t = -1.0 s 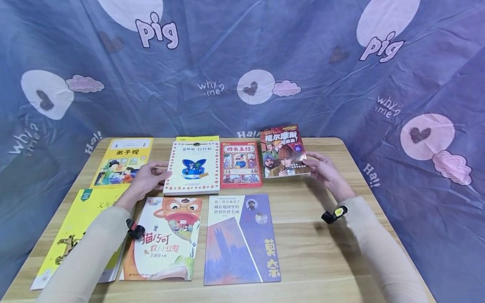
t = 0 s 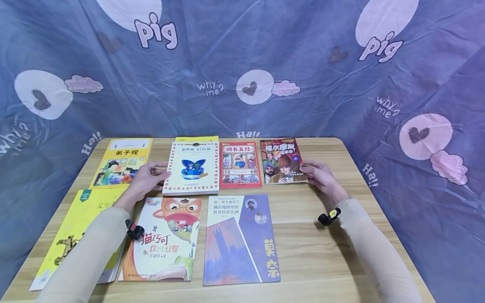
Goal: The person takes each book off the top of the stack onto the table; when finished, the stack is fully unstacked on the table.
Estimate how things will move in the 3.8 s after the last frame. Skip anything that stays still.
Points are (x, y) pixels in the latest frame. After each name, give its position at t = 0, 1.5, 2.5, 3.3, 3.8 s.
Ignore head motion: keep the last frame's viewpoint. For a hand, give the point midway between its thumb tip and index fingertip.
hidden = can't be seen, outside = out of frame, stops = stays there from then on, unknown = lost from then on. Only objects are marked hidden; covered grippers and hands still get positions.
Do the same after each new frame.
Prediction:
white book with blue butterfly: (192, 167) (192, 167) (193, 167) (205, 167) (223, 168)
right hand: (305, 166) (239, 163) (218, 174) (230, 169) (250, 167)

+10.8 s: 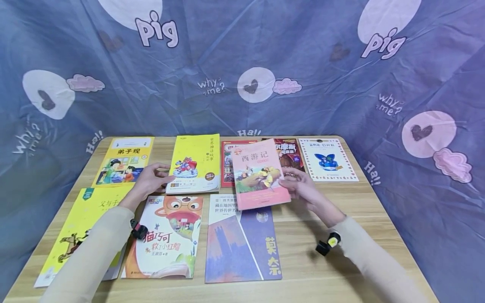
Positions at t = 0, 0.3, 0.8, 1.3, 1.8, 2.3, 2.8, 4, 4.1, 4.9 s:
pink Journey to the West book: (259, 174) (282, 184) (302, 206) (305, 220) (302, 220) stops
yellow mythology book with red cartoon figure: (195, 163) (195, 163) (195, 163) (195, 163) (195, 163) (195, 163) (195, 163) (196, 164) (197, 164) (206, 167)
right hand: (284, 178) (309, 189) (332, 213) (333, 228) (329, 229) (324, 208) (278, 184) (221, 169) (220, 168) (230, 167)

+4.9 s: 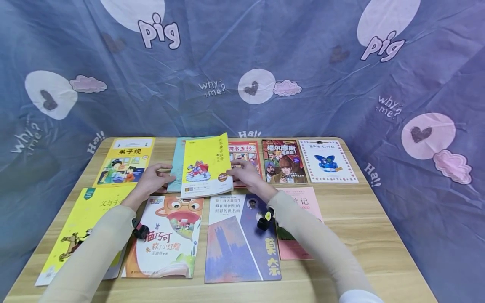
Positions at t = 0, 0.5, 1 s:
yellow mythology book with red cartoon figure: (206, 166) (224, 165) (256, 168)
right hand: (231, 168) (249, 167) (281, 171)

